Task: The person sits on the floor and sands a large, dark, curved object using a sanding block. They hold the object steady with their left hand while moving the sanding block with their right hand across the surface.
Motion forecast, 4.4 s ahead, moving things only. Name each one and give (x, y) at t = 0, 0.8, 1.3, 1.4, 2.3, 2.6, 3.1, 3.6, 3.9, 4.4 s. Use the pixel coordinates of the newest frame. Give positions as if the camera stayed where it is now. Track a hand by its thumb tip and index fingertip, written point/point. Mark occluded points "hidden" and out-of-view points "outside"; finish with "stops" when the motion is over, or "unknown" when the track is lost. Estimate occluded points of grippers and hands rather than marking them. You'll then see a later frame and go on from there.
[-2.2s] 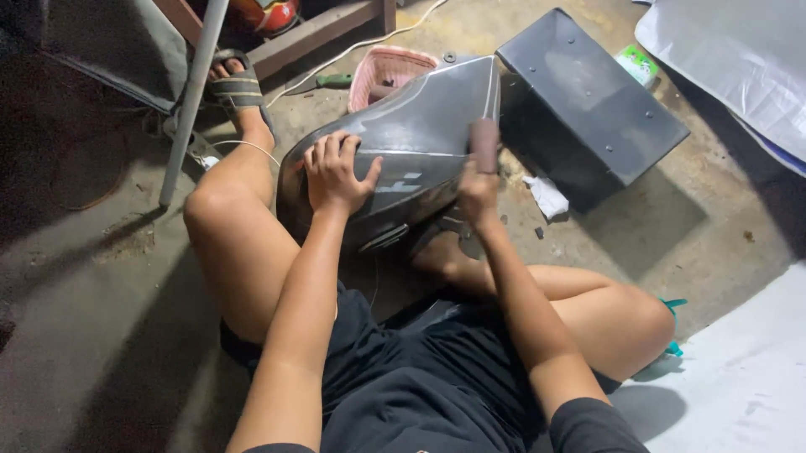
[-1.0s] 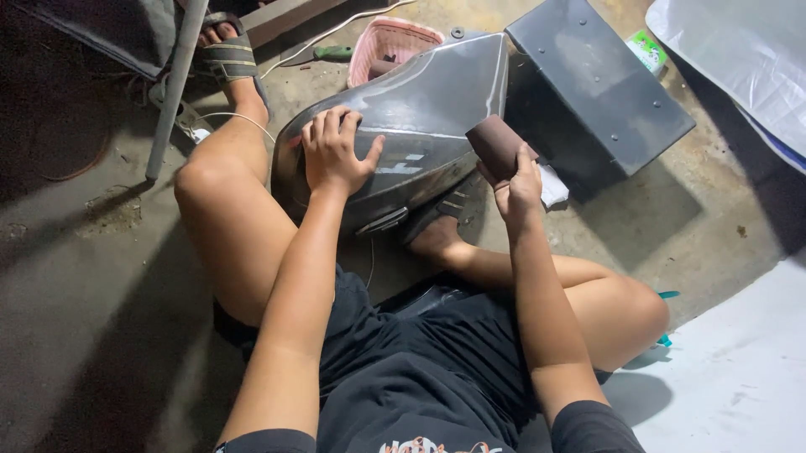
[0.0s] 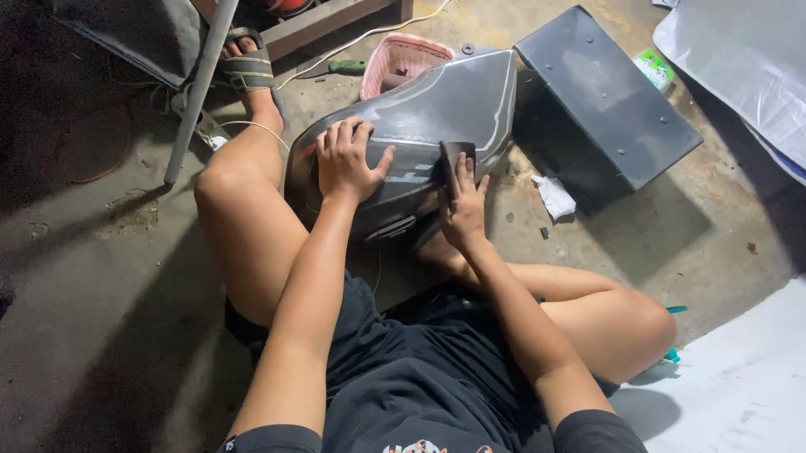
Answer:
brown folded sandpaper: (457, 166) (436, 174) (463, 150) (443, 170) (461, 136) (460, 147) (469, 137) (462, 137) (454, 144) (443, 161)
right hand: (439, 193)/(445, 158) (406, 210)/(431, 166) (416, 186)/(451, 146) (402, 204)/(440, 156) (414, 187)/(445, 143) (414, 197)/(445, 153) (429, 170)/(449, 149) (446, 184)/(449, 173) (444, 182)/(448, 180) (449, 191)/(446, 182)

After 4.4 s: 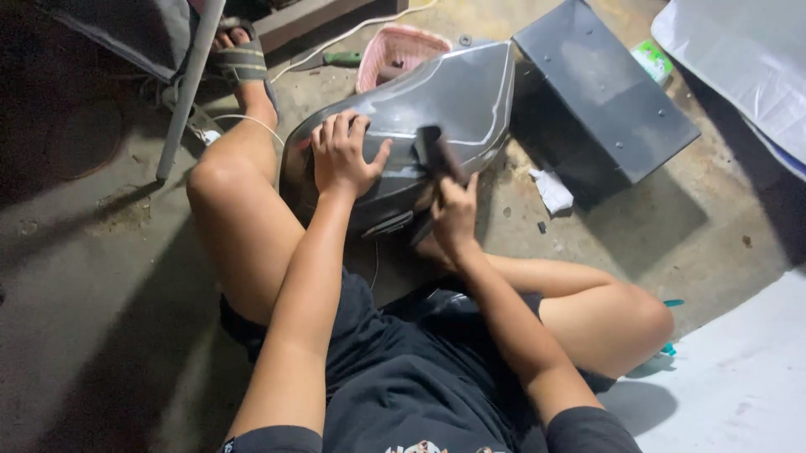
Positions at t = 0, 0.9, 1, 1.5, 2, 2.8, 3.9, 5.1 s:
brown folded sandpaper: (440, 154) (469, 133) (457, 144) (484, 123) (456, 146) (478, 155) (462, 149) (446, 159)
right hand: (445, 184)/(443, 175) (463, 169)/(463, 157) (454, 182)/(455, 174) (471, 159)/(472, 152) (457, 183)/(460, 173) (485, 152)/(486, 155) (456, 158)/(451, 145) (442, 174)/(438, 150)

